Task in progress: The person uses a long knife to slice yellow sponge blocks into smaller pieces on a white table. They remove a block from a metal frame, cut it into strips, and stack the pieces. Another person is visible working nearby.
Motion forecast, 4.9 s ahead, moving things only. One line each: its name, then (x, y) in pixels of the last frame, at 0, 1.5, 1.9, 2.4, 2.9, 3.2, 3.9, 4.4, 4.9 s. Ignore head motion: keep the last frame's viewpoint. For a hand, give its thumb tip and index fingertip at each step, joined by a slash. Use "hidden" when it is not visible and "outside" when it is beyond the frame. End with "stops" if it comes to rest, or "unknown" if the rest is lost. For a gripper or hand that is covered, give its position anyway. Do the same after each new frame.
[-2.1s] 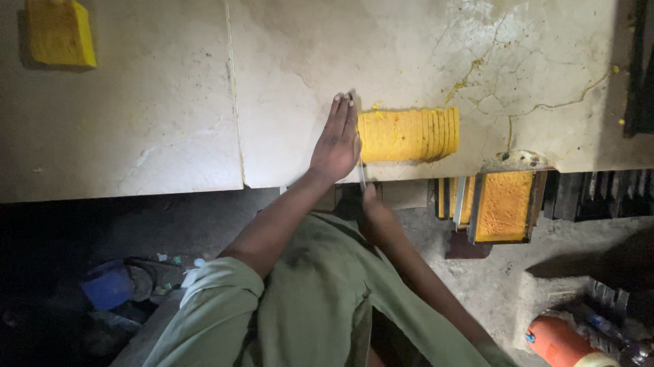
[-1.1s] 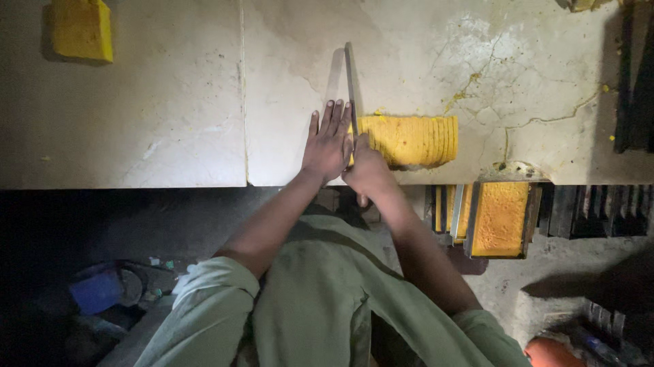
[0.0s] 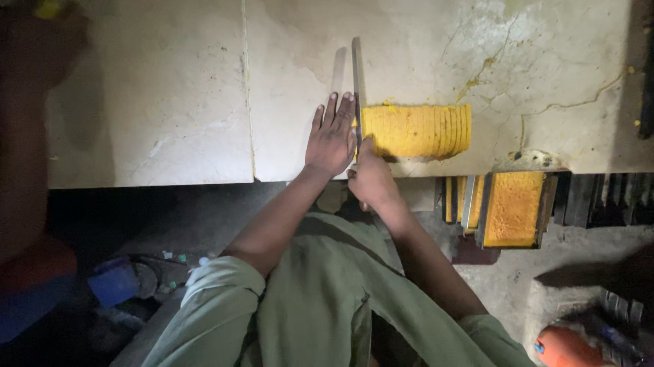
long knife with wooden handle: (360, 117) (384, 21) outside outside (530, 49) (534, 105) (617, 129) stops
sliced yellow sponge loaf: (412, 131) (317, 84) (182, 16) outside stops
left hand: (352, 131)/(349, 97) (270, 128)/(253, 113) (135, 57)/(95, 31) (159, 73)/(126, 40) (299, 155)/(272, 135) (439, 185)/(437, 148) (551, 178)/(578, 147) (519, 174)/(557, 142) (530, 177)/(557, 143)
right hand: (353, 173)/(370, 144) (385, 83)/(384, 65) outside (295, 15)/outside (534, 84)/(528, 77) (555, 144)/(552, 140) (445, 253)/(446, 248) (493, 228)/(492, 224) (504, 203)/(503, 198)

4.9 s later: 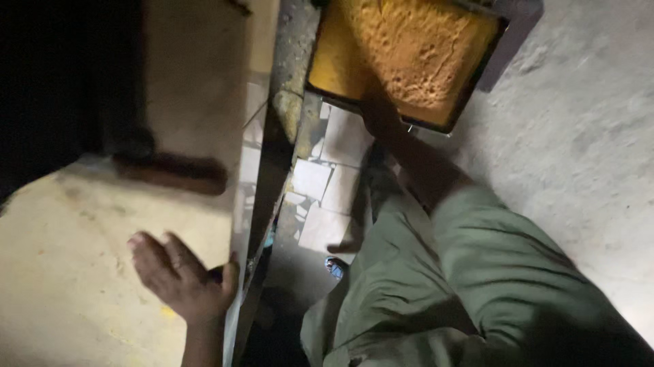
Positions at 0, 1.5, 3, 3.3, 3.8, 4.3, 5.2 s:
long knife with wooden handle: (138, 169) (138, 169) (27, 325) outside outside outside (150, 323)
black metal baking tray: (404, 56) (119, 330) (132, 296) (126, 294) (132, 290) (147, 301) (148, 289)
large yellow sponge slab: (404, 56) (119, 330) (135, 297) (126, 294) (135, 290) (149, 302) (149, 290)
left hand: (230, 255)/(166, 231) outside (90, 358)/(83, 360) (84, 362)/(81, 362) (89, 359)/(86, 361) (108, 359)/(95, 358) (126, 358)/(118, 355)
right hand: (355, 104)/(351, 92) (142, 360)/(135, 357) (52, 342)/(17, 339) outside outside outside outside/(136, 327)

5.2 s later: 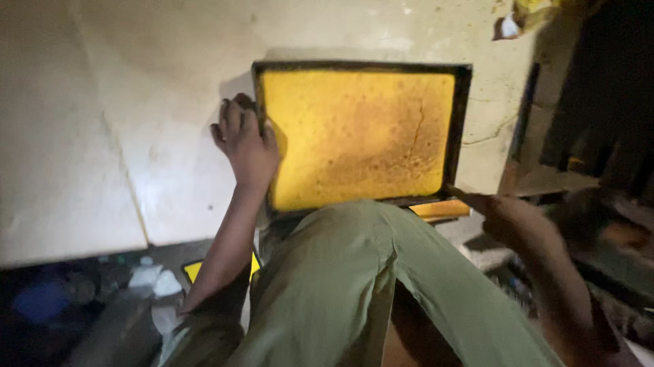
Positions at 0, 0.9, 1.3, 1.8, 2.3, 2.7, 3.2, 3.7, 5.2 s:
long knife with wooden handle: (460, 196) (391, 201) (423, 193) (270, 135) (300, 222) (444, 203) (513, 127) stops
black metal baking tray: (360, 138) (354, 122) (360, 118) (366, 137) (364, 139) (357, 132) (347, 127) (391, 111) (454, 76)
large yellow sponge slab: (358, 138) (358, 133) (361, 126) (362, 140) (362, 140) (358, 137) (361, 135) hidden (330, 130)
left hand: (268, 126)/(252, 110) (256, 129)/(240, 127) (261, 143)/(247, 135) (246, 82)/(247, 72) (267, 91)/(263, 79) (257, 85)/(254, 73) (244, 86)/(235, 102) (227, 161)/(219, 155) (251, 134)/(232, 71)
right hand: (472, 243)/(454, 188) (413, 214)/(386, 197) (467, 212)/(441, 199) (285, 169)/(274, 127) (307, 240)/(295, 218) (445, 181)/(460, 151) (467, 97)/(476, 84) (491, 117)/(494, 122) (600, 151)/(638, 85)

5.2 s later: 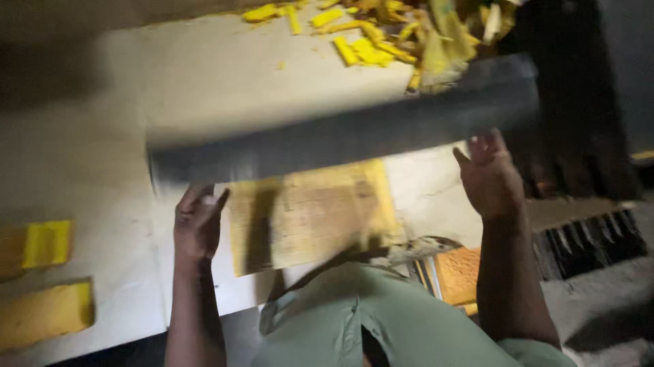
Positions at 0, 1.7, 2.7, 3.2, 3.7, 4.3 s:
stained newspaper lining sheet: (312, 214) (312, 214) (316, 213) (310, 208) (315, 211) (328, 205)
left hand: (227, 205)/(217, 171) (305, 229)/(305, 220) (249, 212)/(249, 199) (381, 251)/(380, 245) (287, 244)/(271, 214) (271, 243)/(270, 237)
right hand: (472, 155)/(477, 110) (471, 80)/(475, 83) (371, 176)/(381, 159) (346, 237)/(331, 232) (457, 122)/(445, 121) (386, 194)/(385, 177)

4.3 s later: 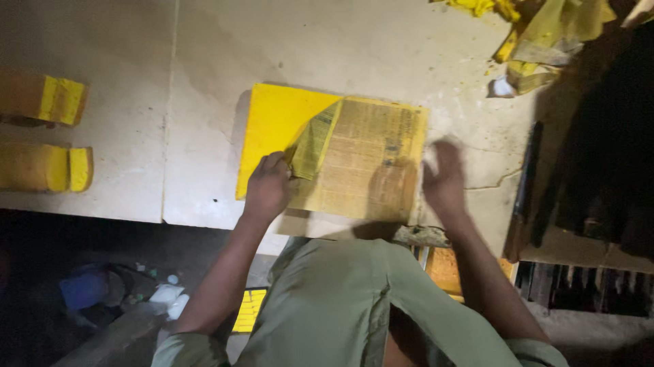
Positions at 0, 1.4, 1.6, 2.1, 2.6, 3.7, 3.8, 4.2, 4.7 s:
large yellow sponge slab: (333, 155) (349, 163) (358, 163) (332, 112) stops
left hand: (284, 177)/(285, 171) (276, 153)/(261, 124) (289, 142)/(278, 118) (252, 247)/(272, 225) (287, 1)/outside (431, 219)/(427, 190) (448, 227)/(456, 203) (272, 172)/(271, 163) (260, 169)/(259, 166)
right hand: (421, 167)/(428, 149) (486, 163)/(486, 163) (443, 209)/(448, 215) (469, 207)/(473, 208) (468, 223)/(472, 217) (421, 260)/(423, 246) (419, 254)/(421, 238) (480, 207)/(488, 199) (364, 210)/(367, 199)

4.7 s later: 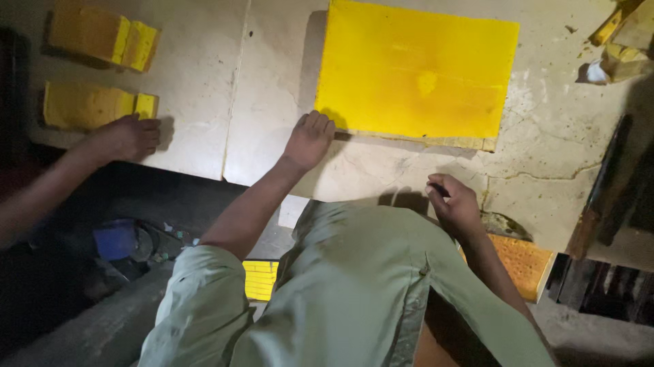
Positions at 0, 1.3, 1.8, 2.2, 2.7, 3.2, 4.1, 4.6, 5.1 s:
large yellow sponge slab: (414, 73) (414, 73) (414, 73) (414, 73) (414, 73) (414, 73) (413, 85) (407, 91) (381, 80)
narrow strip of lining paper: (429, 141) (429, 141) (444, 139) (441, 173) (513, 208) (585, 102) (581, 90) stops
left hand: (326, 137)/(326, 134) (420, 206)/(415, 202) (399, 148)/(399, 143) (420, 202)/(418, 196) (460, 181)/(463, 173) (430, 184)/(432, 174) (353, 142)/(353, 138) (369, 155)/(367, 157) (361, 156)/(352, 159)
right hand: (430, 189)/(432, 178) (438, 200)/(431, 200) (496, 127)/(505, 113) (463, 179)/(464, 158) (516, 221)/(515, 211) (556, 143)/(571, 124) (486, 166)/(488, 158) (466, 176)/(473, 166) (561, 166)/(583, 152)

